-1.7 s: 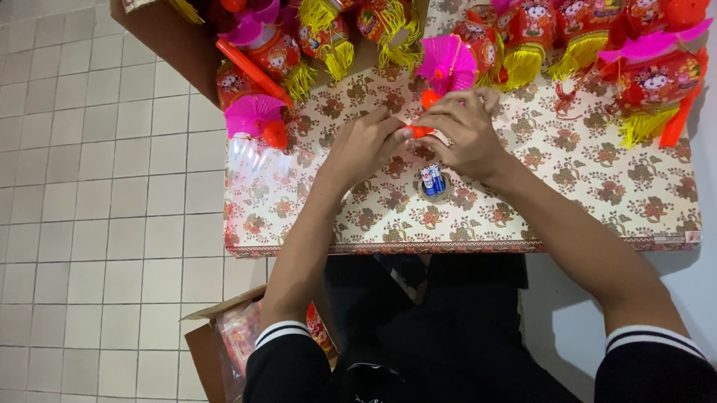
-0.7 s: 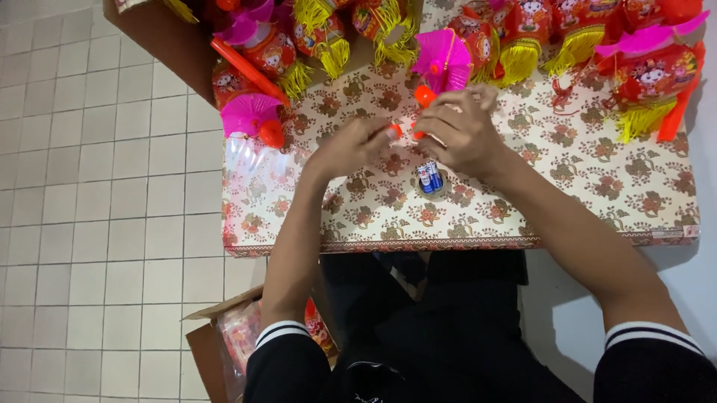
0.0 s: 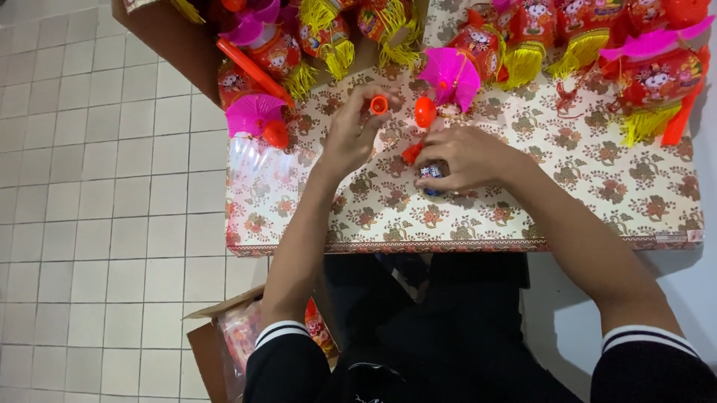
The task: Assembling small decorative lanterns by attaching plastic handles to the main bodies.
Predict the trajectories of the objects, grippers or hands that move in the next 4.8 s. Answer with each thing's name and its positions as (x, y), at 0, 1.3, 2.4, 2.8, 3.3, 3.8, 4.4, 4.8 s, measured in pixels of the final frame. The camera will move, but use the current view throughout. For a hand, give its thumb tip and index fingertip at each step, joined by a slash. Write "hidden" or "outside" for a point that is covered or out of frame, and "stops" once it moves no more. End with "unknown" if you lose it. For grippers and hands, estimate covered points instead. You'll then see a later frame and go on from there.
orange-red handle tube: (379, 106) (412, 134) (382, 122) (390, 127) (403, 138) (399, 131) (396, 127) (393, 128)
orange-red handle cap: (411, 153) (411, 153) (406, 153) (421, 127) (422, 137) (424, 129) (422, 124) (421, 123)
blue and white battery: (427, 178) (437, 132) (397, 116) (405, 122) hidden hidden hidden hidden
left hand: (389, 116)/(390, 100) (420, 144)/(426, 123) (390, 135)/(389, 115) (396, 134)/(399, 119) (406, 148)/(406, 145) (409, 143)/(404, 130) (406, 138)/(397, 121) (400, 140)/(395, 121)
right hand: (412, 189)/(419, 168) (435, 141)/(452, 134) (411, 158)/(403, 143) (422, 137)/(428, 117) (420, 143)/(423, 130) (420, 135)/(423, 118) (424, 132)/(428, 114) (424, 131)/(430, 114)

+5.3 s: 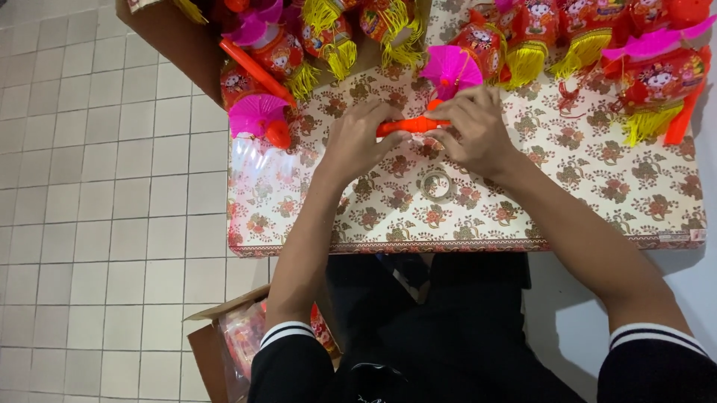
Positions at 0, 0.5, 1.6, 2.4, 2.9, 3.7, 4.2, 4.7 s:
red lantern with pink roof: (465, 60) (465, 60) (465, 60) (437, 92) (449, 96) (454, 93) (453, 88) (464, 80)
orange-red handle tube: (394, 128) (394, 128) (413, 124) (362, 77) (372, 84) (367, 85) (369, 82) (368, 107)
orange-red handle cap: (423, 124) (423, 124) (437, 122) (370, 54) (380, 59) (374, 61) (376, 61) (386, 96)
left hand: (404, 134)/(401, 120) (404, 143)/(402, 116) (409, 129)/(398, 128) (353, 87)/(363, 74) (377, 96)/(380, 77) (369, 99)/(378, 76) (369, 91)/(383, 82) (368, 115)/(368, 117)
right hand: (425, 132)/(432, 116) (425, 132)/(433, 117) (431, 127)/(441, 114) (438, 133)/(454, 55) (481, 79)/(475, 68) (469, 95)/(467, 57) (450, 92)/(464, 54) (439, 104)/(469, 49)

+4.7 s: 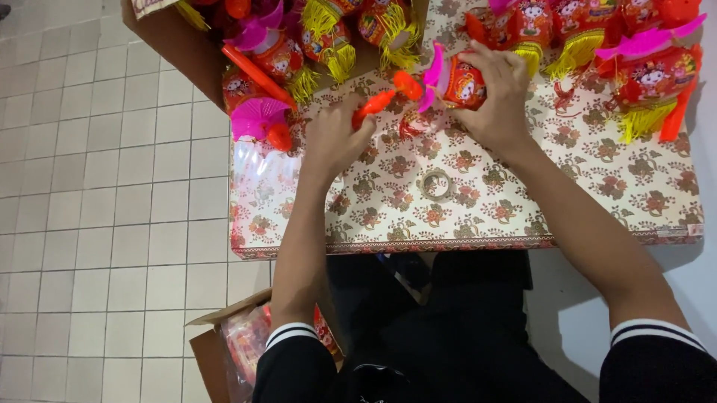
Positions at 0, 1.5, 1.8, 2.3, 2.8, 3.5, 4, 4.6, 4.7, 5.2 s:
red lantern with pink roof: (460, 82) (427, 76) stops
orange-red handle tube: (367, 110) (413, 140) (413, 137) (414, 138) (413, 134) (411, 136) (408, 139) (407, 141) (407, 139) (403, 131)
orange-red handle cap: (384, 98) (428, 137) (427, 137) (430, 135) (429, 135) (428, 136) (425, 137) (426, 136) (425, 133) (443, 127)
left hand: (368, 118)/(368, 120) (410, 153)/(416, 141) (416, 137)/(406, 145) (408, 136)/(409, 135) (414, 138)/(410, 128) (420, 146)/(408, 137) (421, 151)/(410, 135) (421, 148)/(415, 124) (422, 142)/(414, 133) (409, 139)/(411, 128)
right hand: (436, 106)/(465, 52) (419, 148)/(426, 127) (417, 143)/(424, 123) (419, 141)/(429, 128) (423, 131)/(435, 131) (424, 130)/(433, 134) (424, 133)/(433, 135) (422, 132)/(429, 136) (420, 133)/(430, 135) (429, 129)/(423, 105)

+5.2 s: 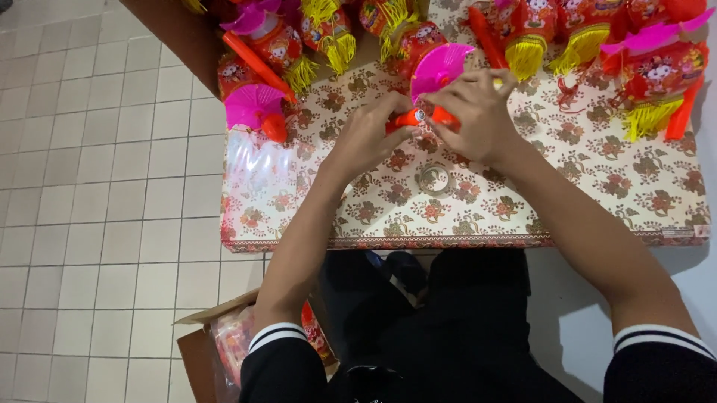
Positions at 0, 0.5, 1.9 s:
orange-red handle cap: (444, 118) (451, 129) (451, 160)
blue and white battery: (419, 116) (421, 123) (435, 173)
right hand: (429, 119)/(424, 94) (420, 133)/(426, 122) (431, 140)/(435, 136)

